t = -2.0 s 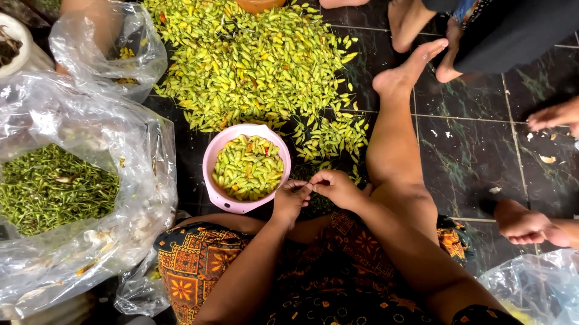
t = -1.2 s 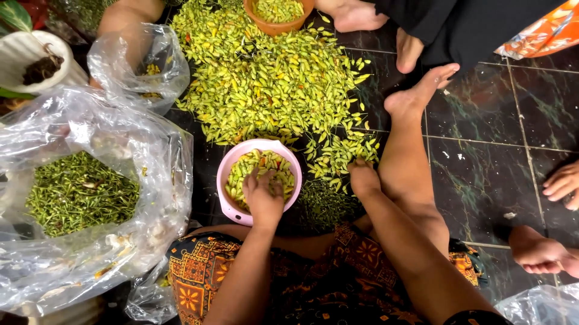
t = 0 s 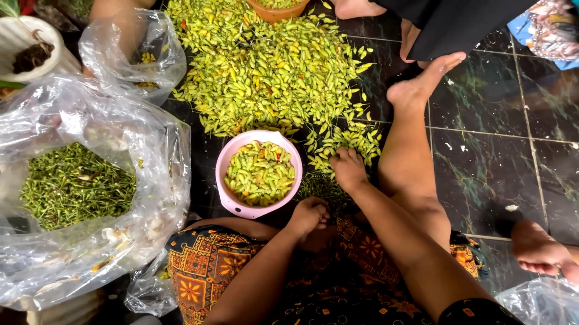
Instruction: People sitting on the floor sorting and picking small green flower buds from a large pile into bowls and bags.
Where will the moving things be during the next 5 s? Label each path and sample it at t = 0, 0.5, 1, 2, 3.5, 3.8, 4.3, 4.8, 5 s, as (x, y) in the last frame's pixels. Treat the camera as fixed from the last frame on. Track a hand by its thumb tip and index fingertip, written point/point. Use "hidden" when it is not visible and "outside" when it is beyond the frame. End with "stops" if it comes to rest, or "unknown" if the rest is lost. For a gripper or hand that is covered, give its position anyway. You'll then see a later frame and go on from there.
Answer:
small green chili: hidden hidden hidden hidden (325, 192) (301, 182) hidden hidden hidden
left hand: (324, 209)/(326, 205) (326, 195)/(322, 198) (321, 193)/(320, 193) (318, 201)/(317, 195) (326, 197)/(322, 190) (300, 183)/(301, 174) (325, 199)/(317, 188) (315, 194)/(313, 193) (284, 170)/(272, 160)
right hand: (331, 166)/(333, 161) (333, 201)/(332, 203) (340, 186)/(340, 193) (334, 199)/(330, 199) (331, 188)/(331, 188) (318, 204)/(315, 202) (321, 185)/(319, 185) (331, 179)/(329, 177) (354, 175)/(355, 171)

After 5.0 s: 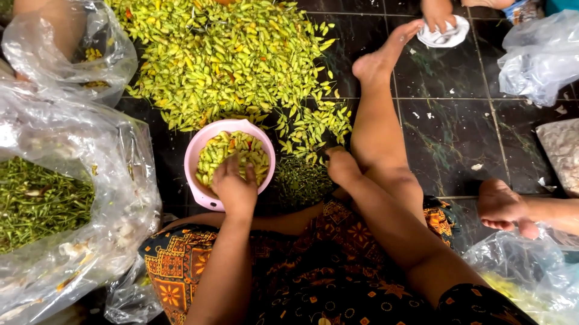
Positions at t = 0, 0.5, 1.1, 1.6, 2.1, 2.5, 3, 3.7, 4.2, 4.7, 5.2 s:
small green chili: hidden hidden hidden hidden hidden hidden (292, 178) (286, 196) hidden hidden hidden
left hand: (253, 165)/(239, 155) (294, 182)/(289, 173) (299, 187)/(298, 189) (297, 187)/(295, 186) (296, 185)/(293, 187) (291, 185)/(291, 186) (293, 179)/(290, 183) (293, 184)/(293, 185) (295, 184)/(291, 185) (291, 187)/(290, 184) (299, 183)/(296, 183)
right hand: (327, 161)/(327, 157) (316, 170)/(317, 167) (307, 181)/(305, 183) (311, 166)/(311, 161) (302, 190)/(304, 194) (311, 161)/(315, 158) (300, 176)/(300, 177) (314, 170)/(314, 168) (300, 187)/(299, 180) (330, 169)/(330, 169) (307, 179)/(304, 174)

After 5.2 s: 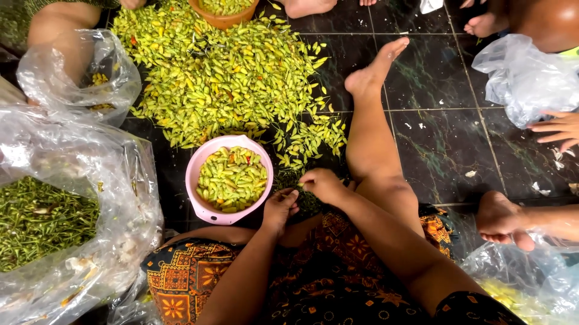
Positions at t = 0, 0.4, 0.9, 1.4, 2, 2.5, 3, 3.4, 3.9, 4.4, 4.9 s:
small green chili: (301, 184) (292, 195) (260, 184) hidden hidden hidden hidden hidden hidden hidden hidden
left hand: (296, 192)/(293, 192) (289, 188)/(290, 190) (272, 179)/(268, 177) (289, 188)/(288, 177) (298, 194)/(295, 191) (291, 197)/(290, 190) (296, 194)/(294, 193) (293, 194)/(295, 191) (309, 208)/(302, 204) (300, 210)/(301, 206) (299, 199)/(294, 197)
right hand: (304, 188)/(300, 183) (296, 195)/(297, 198) (309, 190)/(314, 185) (322, 180)/(326, 181) (300, 200)/(301, 191) (316, 177)/(320, 176) (300, 197)/(301, 198) (330, 176)/(332, 177) (299, 199)/(301, 197) (307, 175)/(300, 164) (291, 190)/(293, 191)

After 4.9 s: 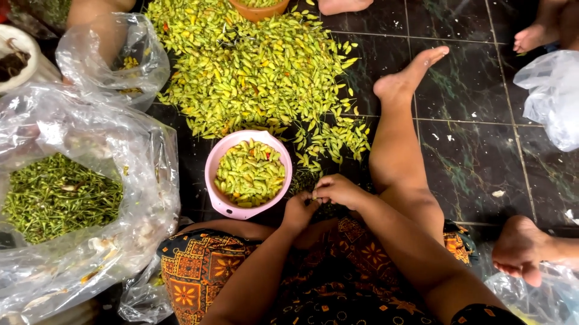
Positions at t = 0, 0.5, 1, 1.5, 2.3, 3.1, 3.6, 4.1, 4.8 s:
left hand: (321, 203)/(316, 200) (290, 177)/(286, 170) (301, 186)/(299, 184) (297, 189)/(295, 186) (297, 193)/(299, 190) (304, 188)/(306, 188) (306, 188)/(307, 187) (310, 191)/(307, 189) (268, 172)/(255, 157)
right hand: (315, 193)/(316, 194) (325, 171)/(327, 163) (314, 185)/(311, 182) (312, 195)/(314, 198) (317, 176)/(315, 173) (332, 178)/(329, 167) (326, 178)/(327, 172) (314, 189)/(312, 185) (314, 172)/(311, 167)

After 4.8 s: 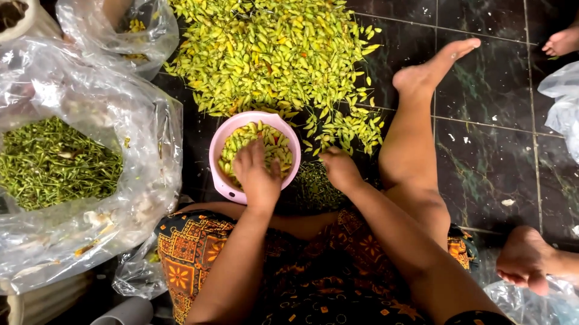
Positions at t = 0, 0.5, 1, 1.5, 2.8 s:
left hand: (278, 160)/(266, 142) (330, 193)/(322, 188) (323, 192)/(324, 192) (324, 185)/(320, 187) (323, 176)/(323, 177)
right hand: (324, 163)/(321, 157) (327, 181)/(329, 182) (344, 171)/(345, 168) (326, 192)/(324, 186) (325, 161)/(329, 157)

